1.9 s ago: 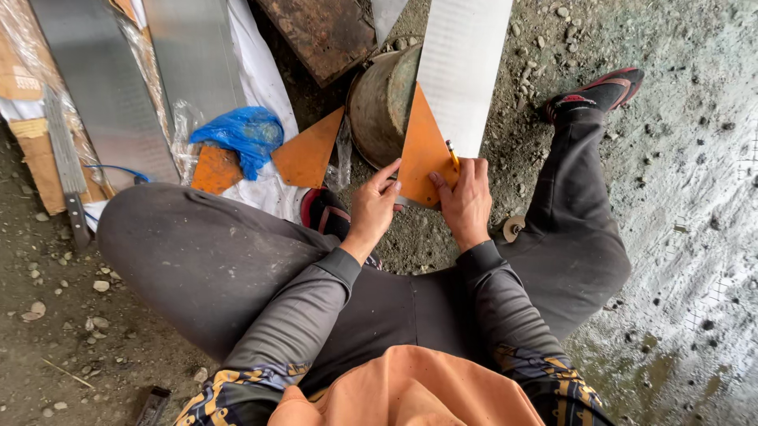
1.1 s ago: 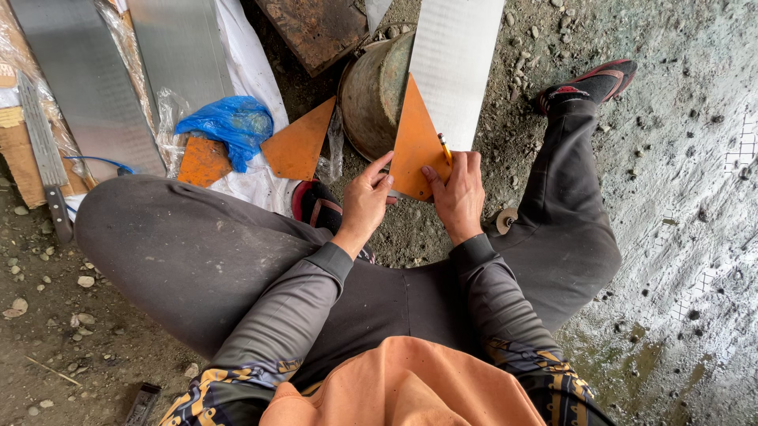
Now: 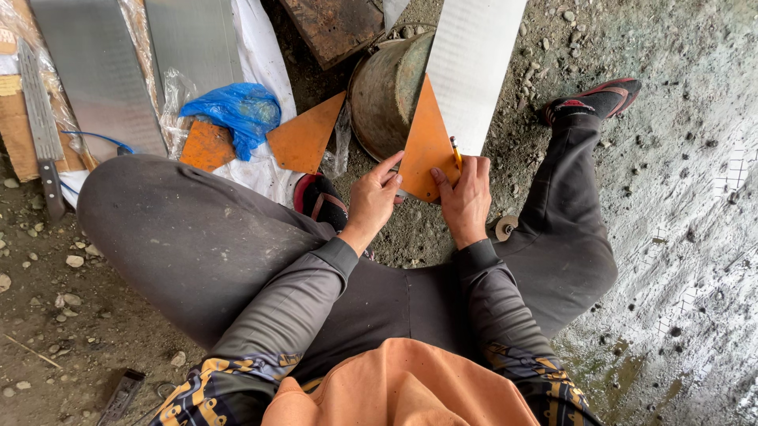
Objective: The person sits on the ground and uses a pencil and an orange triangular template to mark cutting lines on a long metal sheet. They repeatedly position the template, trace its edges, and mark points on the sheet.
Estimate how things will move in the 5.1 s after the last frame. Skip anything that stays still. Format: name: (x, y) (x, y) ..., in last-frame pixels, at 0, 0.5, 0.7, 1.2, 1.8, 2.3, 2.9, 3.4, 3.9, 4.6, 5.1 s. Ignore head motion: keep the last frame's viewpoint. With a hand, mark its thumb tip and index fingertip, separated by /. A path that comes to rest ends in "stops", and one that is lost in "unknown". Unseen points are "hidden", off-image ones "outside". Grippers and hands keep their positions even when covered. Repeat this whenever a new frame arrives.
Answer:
left hand: (400, 178)/(402, 153) (401, 177)/(403, 154) (400, 177)/(403, 153) (401, 177)/(404, 154) (401, 177)/(404, 155) (401, 177)/(403, 156) (400, 175)/(404, 157) (414, 157)/(398, 171) (423, 145)/(411, 169) stops

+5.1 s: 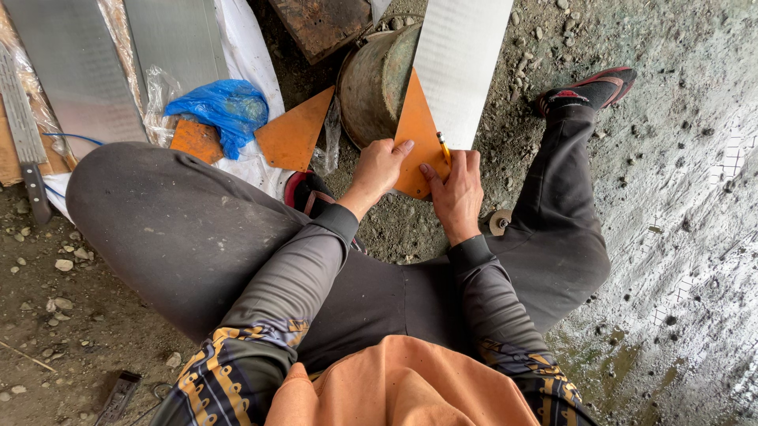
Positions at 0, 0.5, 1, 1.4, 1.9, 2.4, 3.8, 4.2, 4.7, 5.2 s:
yellow pencil: (444, 149) (444, 148) (472, 150) (492, 101) (448, 106) (440, 112) (433, 119) (433, 121) (433, 121) (448, 107)
right hand: (423, 166)/(450, 153) (423, 165)/(449, 154) (451, 149)/(467, 151) (489, 78)/(470, 89) (439, 94)/(442, 84) (431, 102)/(434, 88) (425, 109)/(430, 95) (423, 111)/(429, 98) (424, 111)/(431, 99) (434, 99)/(435, 91)

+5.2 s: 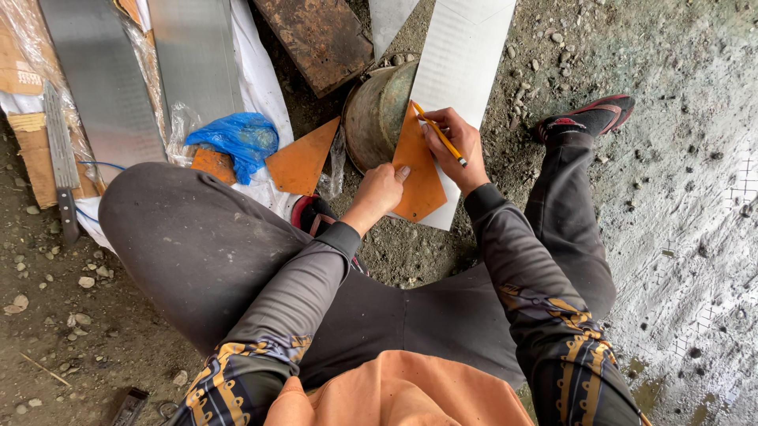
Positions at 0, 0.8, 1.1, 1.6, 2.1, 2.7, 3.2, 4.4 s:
yellow pencil: (439, 134) (477, 237) (467, 241) (454, 239) (421, 263) (422, 260) (424, 258) (397, 248)
right hand: (425, 127)/(427, 120) (462, 228)/(465, 222) (457, 226)/(464, 221) (445, 224)/(452, 221) (408, 251)/(415, 243) (410, 248)/(417, 241) (413, 245)/(420, 240) (383, 234)/(388, 226)

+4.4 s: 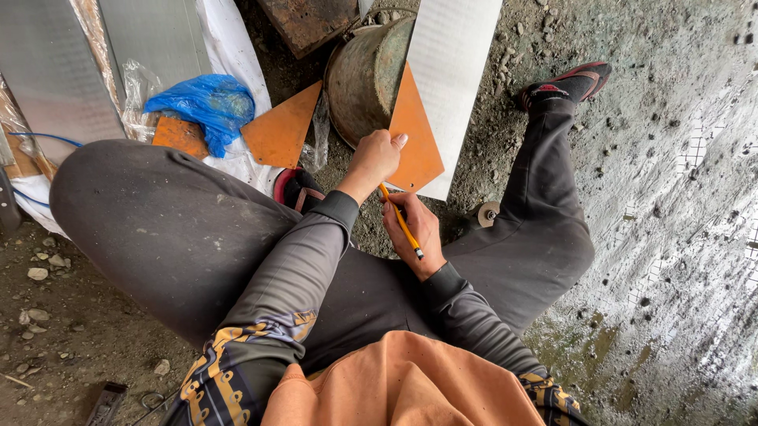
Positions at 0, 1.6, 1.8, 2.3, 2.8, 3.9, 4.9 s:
orange kite-shaped template: (413, 136) (399, 153) (382, 131) (383, 158) (367, 93) (431, 117) (436, 105)
yellow pencil: (402, 221) (581, 391) (576, 371) (502, 168) (478, 160) (447, 159) (448, 157)
long shiny metal sheet: (450, 63) (446, 77) (421, 54) (430, 86) (452, 75) stops
left hand: (405, 134)/(389, 149) (392, 144)/(377, 157) (380, 130)/(368, 144) (372, 149)/(353, 160) (359, 115)/(354, 116) (423, 183)/(426, 126) (423, 174)/(429, 117)
right hand: (386, 207)/(391, 199) outside outside (488, 162)/(478, 166) (473, 158)/(452, 164) (438, 157)/(432, 165) (436, 158)/(431, 170)

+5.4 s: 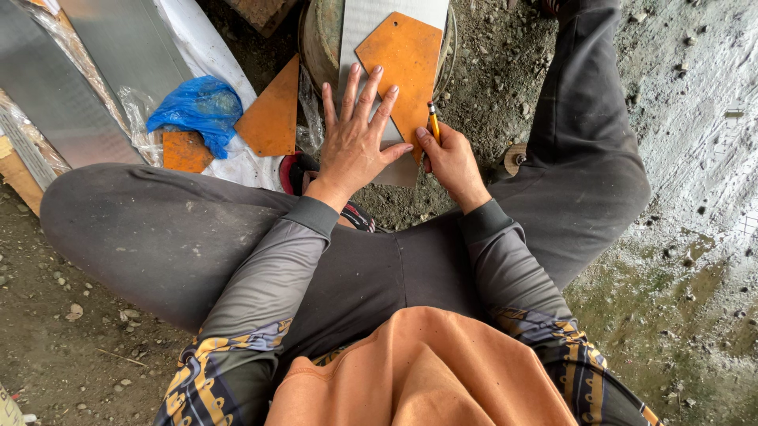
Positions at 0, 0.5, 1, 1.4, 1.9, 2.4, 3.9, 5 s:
yellow pencil: (435, 125) (433, 126) (431, 126) (431, 127) (430, 126) (431, 127) (430, 127) (461, 178)
left hand: (411, 149)/(396, 88) (409, 149)/(395, 88) (409, 150)/(394, 89) (409, 150)/(394, 89) (409, 149)/(394, 89) (409, 150)/(395, 89) (409, 134)/(393, 90) (406, 133)/(392, 94)
right hand: (419, 130)/(417, 142) (418, 129)/(419, 145) (417, 130)/(418, 146) (417, 130)/(418, 146) (417, 130)/(417, 147) (417, 130)/(417, 147) (416, 129)/(418, 148) (453, 164)/(444, 161)

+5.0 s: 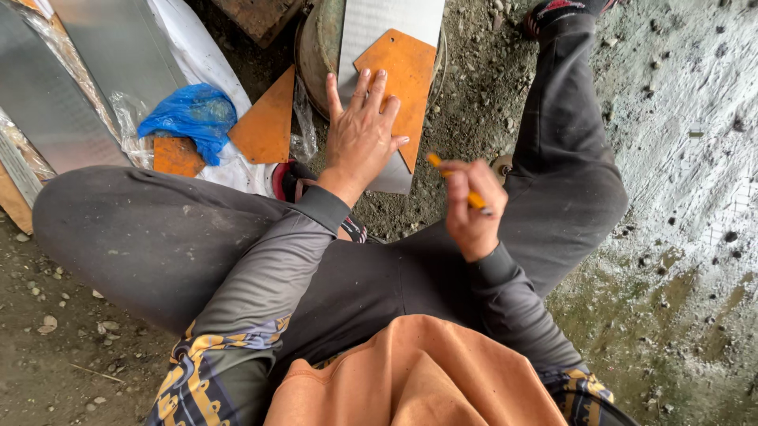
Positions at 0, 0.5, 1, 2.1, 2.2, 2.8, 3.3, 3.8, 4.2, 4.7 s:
orange kite-shaped template: (399, 84) (400, 83) (399, 79) (403, 92) (403, 92) (404, 85) (402, 85) (398, 88) (397, 86) (393, 124)
yellow pencil: (461, 185) (420, 190) (437, 214) outside outside outside (449, 1) (468, 10) (459, 92) (424, 131)
left hand: (405, 141)/(391, 102) (405, 141)/(392, 104) (407, 140)/(394, 103) (408, 141)/(391, 101) (408, 141)/(391, 101) (409, 141)/(394, 103) (407, 141)/(394, 104) (407, 143)/(392, 105) (407, 142)/(391, 103) (403, 177)/(389, 133)
right hand: (453, 170)/(444, 168) (413, 193)/(418, 186) (428, 207)/(435, 208) (373, 3)/(387, 10) (373, 2)/(388, 8) outside outside/(452, 2) (458, 14)/(469, 24) (445, 99)/(440, 115) (411, 140)/(420, 146)

